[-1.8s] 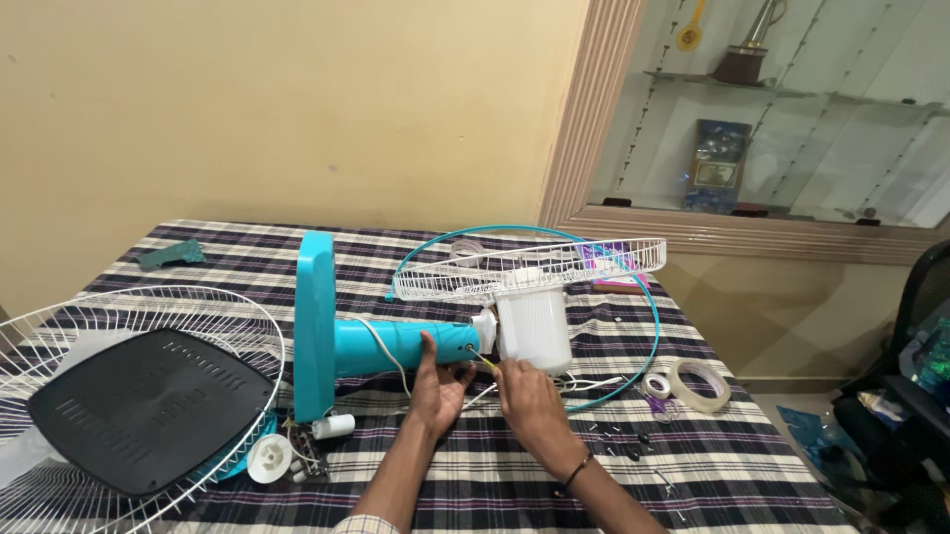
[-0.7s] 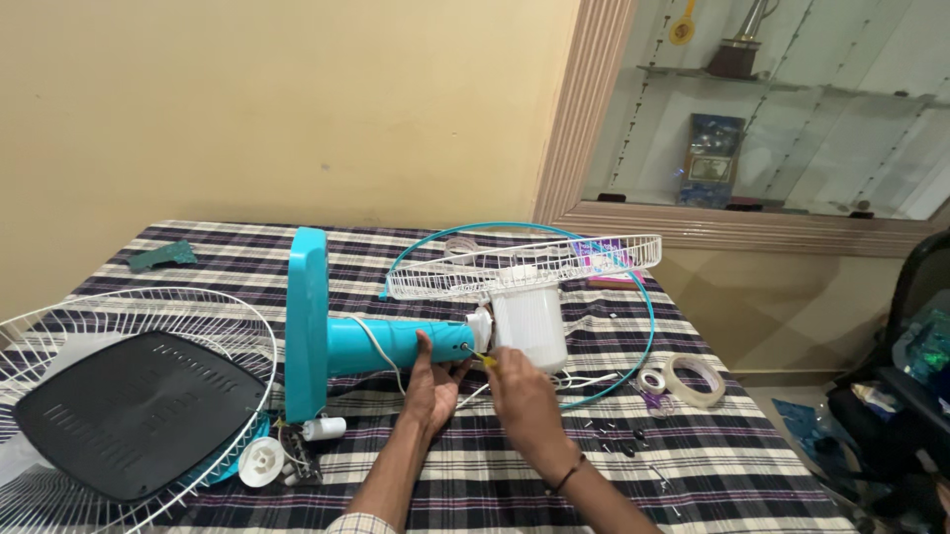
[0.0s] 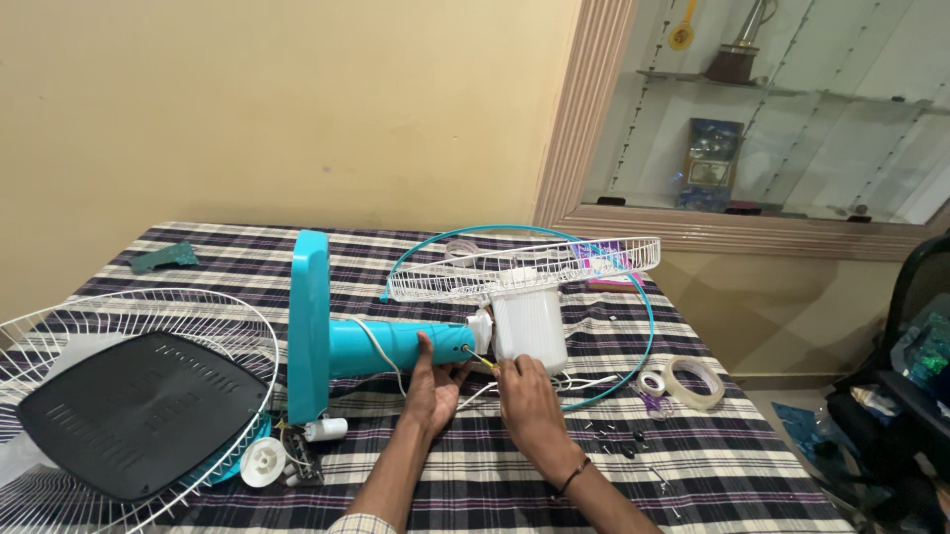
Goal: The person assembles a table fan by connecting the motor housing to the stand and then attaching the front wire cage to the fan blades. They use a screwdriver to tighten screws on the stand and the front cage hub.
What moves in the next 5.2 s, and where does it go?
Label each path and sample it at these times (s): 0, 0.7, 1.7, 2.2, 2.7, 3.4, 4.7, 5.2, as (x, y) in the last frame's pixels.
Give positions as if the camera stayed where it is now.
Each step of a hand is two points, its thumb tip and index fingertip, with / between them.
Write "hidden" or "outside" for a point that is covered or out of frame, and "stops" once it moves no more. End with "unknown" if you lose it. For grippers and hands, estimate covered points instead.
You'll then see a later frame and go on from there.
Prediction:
yellow-handled screwdriver: (488, 365) (488, 368) (483, 369) (486, 364) (491, 368) (488, 363) (494, 368) (514, 416)
right hand: (497, 374)/(503, 368) (498, 375)/(498, 355) (498, 380)/(498, 371) (496, 377)/(499, 358) (499, 382)/(483, 360) (502, 381)/(481, 363) (506, 381)/(492, 365) (520, 430)/(518, 414)

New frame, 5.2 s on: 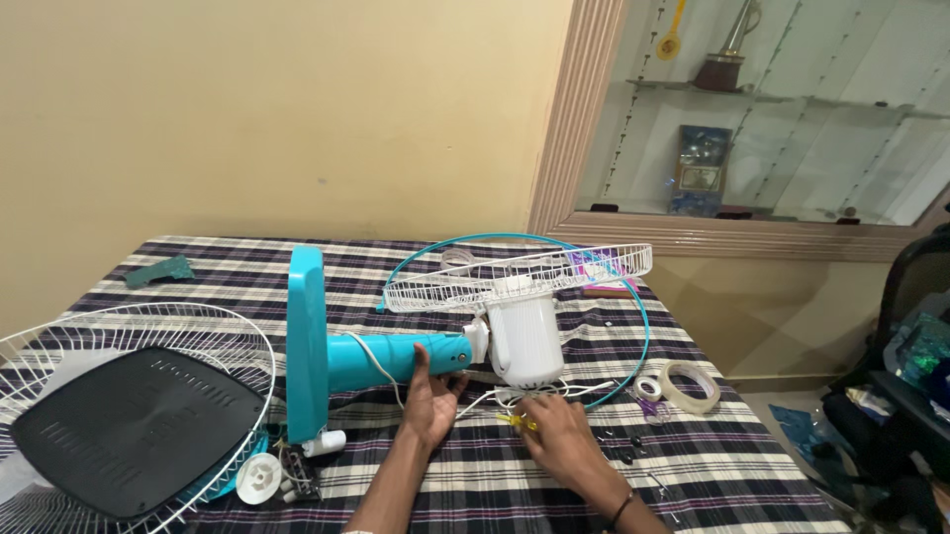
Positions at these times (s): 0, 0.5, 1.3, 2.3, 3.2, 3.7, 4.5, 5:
left hand: (416, 353)/(440, 346) (419, 350)/(443, 346) (420, 352)/(444, 348) (421, 352)/(445, 348) (421, 353)/(440, 348) (441, 353)/(448, 347) (451, 347)/(468, 344) (450, 348)/(463, 342)
right hand: (522, 436)/(521, 420) (486, 389)/(485, 370) (462, 369)/(469, 354) (468, 370)/(475, 354) (476, 375)/(477, 365) (481, 371)/(486, 352) (476, 366)/(479, 347) (474, 358)/(483, 348)

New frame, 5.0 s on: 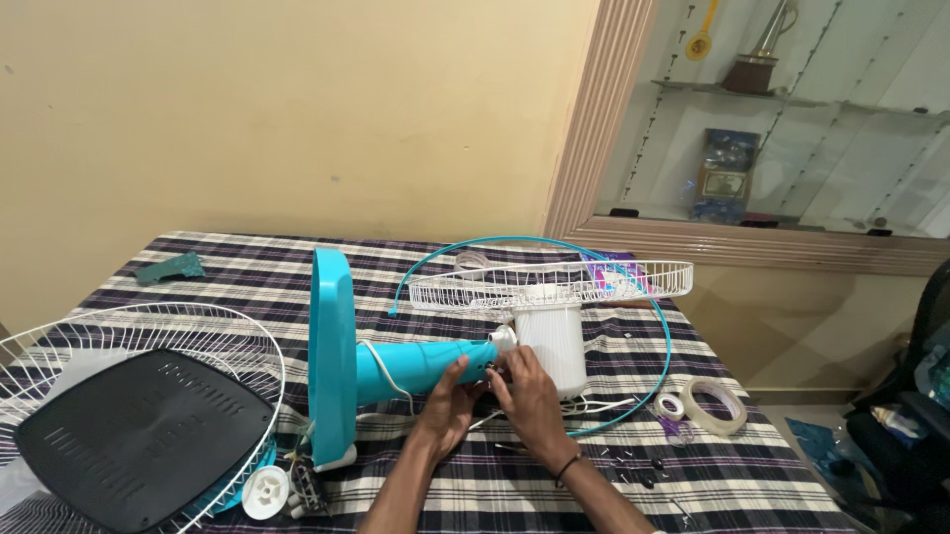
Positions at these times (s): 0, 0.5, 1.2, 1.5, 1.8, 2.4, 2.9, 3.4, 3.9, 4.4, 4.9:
long metal bolt: (493, 368) (514, 397) (539, 408) (535, 412) (526, 426) (550, 417) (667, 493) (668, 508) (669, 499) (641, 517) (641, 517)
small metal nut: hidden hidden (461, 432) (462, 447) (469, 444) hidden hidden hidden hidden (610, 524) (610, 524)
left hand: (466, 362)/(479, 355) (456, 362)/(463, 358) (445, 393)/(471, 390) (465, 416)/(469, 397) (465, 408)/(468, 380) (500, 428)/(506, 369) (579, 505)/(637, 428) (588, 511)/(603, 456) (600, 497)/(592, 478) (511, 420)/(513, 392) (456, 416)/(460, 347)
right hand: (490, 373)/(500, 362) (514, 397)/(517, 390) (532, 392)/(525, 386) (531, 394)/(525, 389) (525, 397)/(517, 390) (544, 410)/(543, 402) (637, 474)/(638, 464) (625, 495)/(634, 488) (630, 501)/(637, 484) (616, 443)/(617, 429) (521, 378)/(584, 311)

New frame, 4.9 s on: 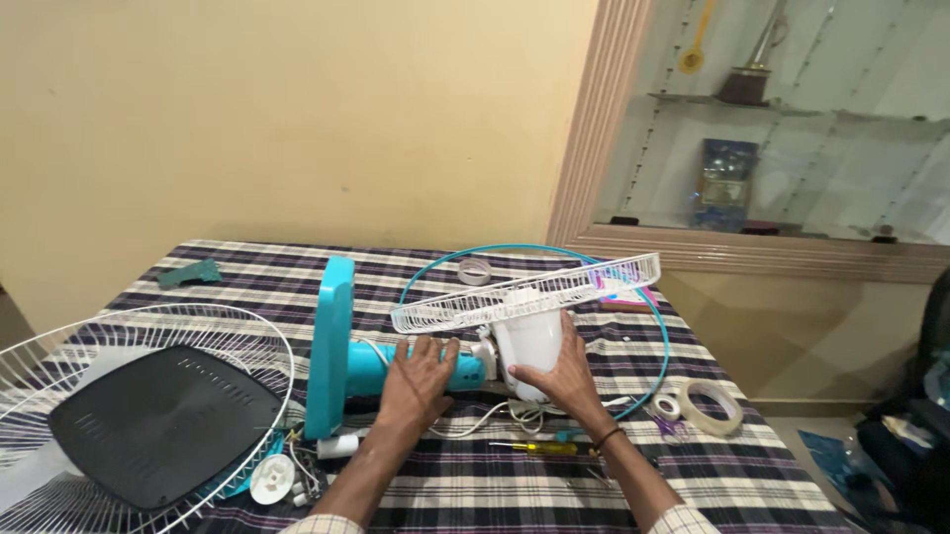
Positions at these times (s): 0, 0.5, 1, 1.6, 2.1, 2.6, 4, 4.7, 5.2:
teal fan stand with base: (367, 360) (361, 366) (344, 365) (338, 359) (348, 338) (355, 342) stops
left hand: (446, 406)/(451, 341) (432, 382)/(449, 347) (429, 386)/(437, 342) (435, 385)/(440, 329) (437, 377)/(453, 323) (432, 394)/(455, 346) (423, 389)/(456, 361) (504, 387)/(478, 355) (494, 352)/(486, 342)
right hand: (509, 371)/(569, 308) (516, 365)/(573, 317) (528, 357)/(579, 321) (531, 365)/(580, 325) (535, 366)/(576, 323) (536, 370)/(567, 314) (534, 368)/(568, 312) (533, 384)/(567, 325) (525, 380)/(583, 349)

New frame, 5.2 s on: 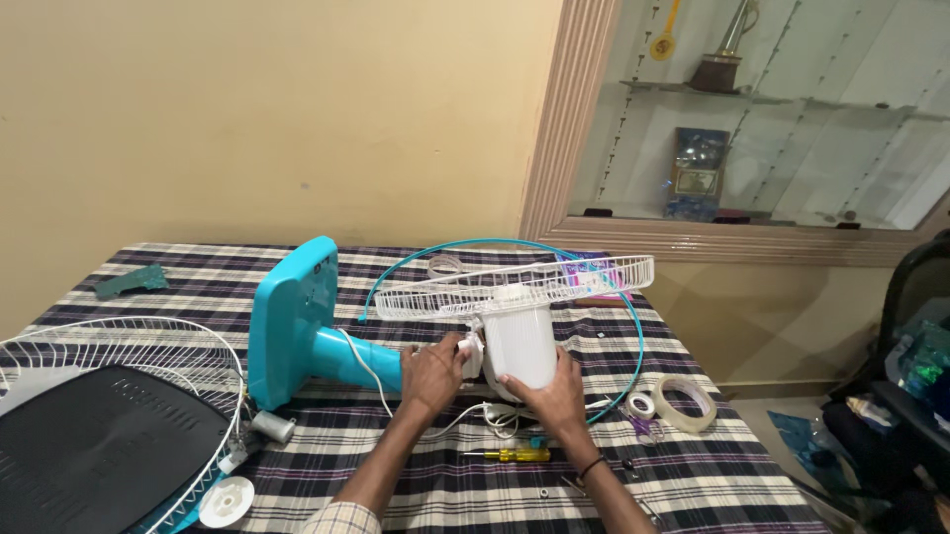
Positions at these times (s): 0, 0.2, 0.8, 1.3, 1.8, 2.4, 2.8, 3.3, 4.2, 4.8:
teal fan stand with base: (327, 343) (328, 343) (321, 343) (327, 340) (320, 336) (328, 320) (328, 320) (328, 320) (335, 322) (335, 327)
white motor housing with rear wire cage: (517, 323) (516, 325) (512, 329) (513, 332) (503, 324) (512, 327) (506, 324) (505, 314) (502, 301) (515, 306)
left hand: (467, 353)/(460, 343) (465, 349)/(460, 338) (456, 350)/(453, 335) (432, 391)/(431, 345) (432, 387)/(428, 341) (517, 407)/(463, 359) (516, 406)/(462, 355) (446, 380)/(432, 346) (378, 357)/(398, 320) (395, 375)/(389, 327)
right hand: (499, 381)/(558, 347) (498, 383)/(558, 354) (505, 381)/(539, 348) (495, 381)/(542, 355) (587, 322)/(670, 286) (591, 330)/(653, 314) (590, 318)/(642, 285) (582, 311)/(669, 280) (492, 363)/(551, 321) (511, 372)/(563, 320)

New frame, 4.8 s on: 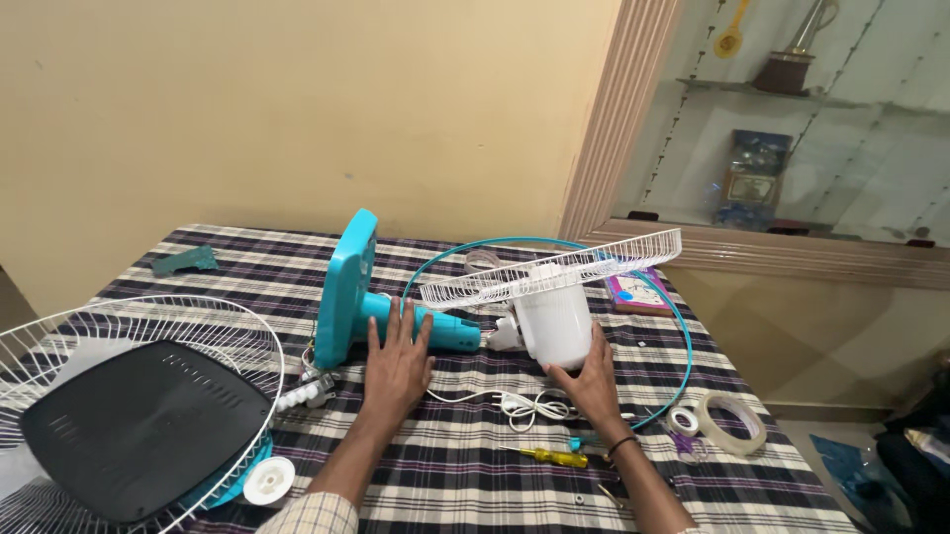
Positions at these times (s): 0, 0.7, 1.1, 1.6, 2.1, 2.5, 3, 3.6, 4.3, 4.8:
teal fan stand with base: (377, 309) (371, 310) (371, 310) (371, 310) (391, 293) (381, 290) stops
left hand: (430, 361)/(427, 312) (432, 432)/(422, 394) (418, 398)/(397, 358) (350, 349)/(285, 321) (358, 321)/(342, 327) (355, 316)/(333, 314) (390, 347)/(374, 325) (456, 396)/(452, 386) (398, 379)/(393, 369) (388, 391)/(377, 377)
right hand: (545, 366)/(601, 317) (523, 436)/(547, 389) (516, 455)/(524, 420) (529, 352)/(590, 310) (533, 345)/(595, 313) (537, 342)/(598, 316) (555, 369)/(590, 338) (515, 418)/(525, 385) (516, 418)/(516, 407) (485, 427)/(485, 409)

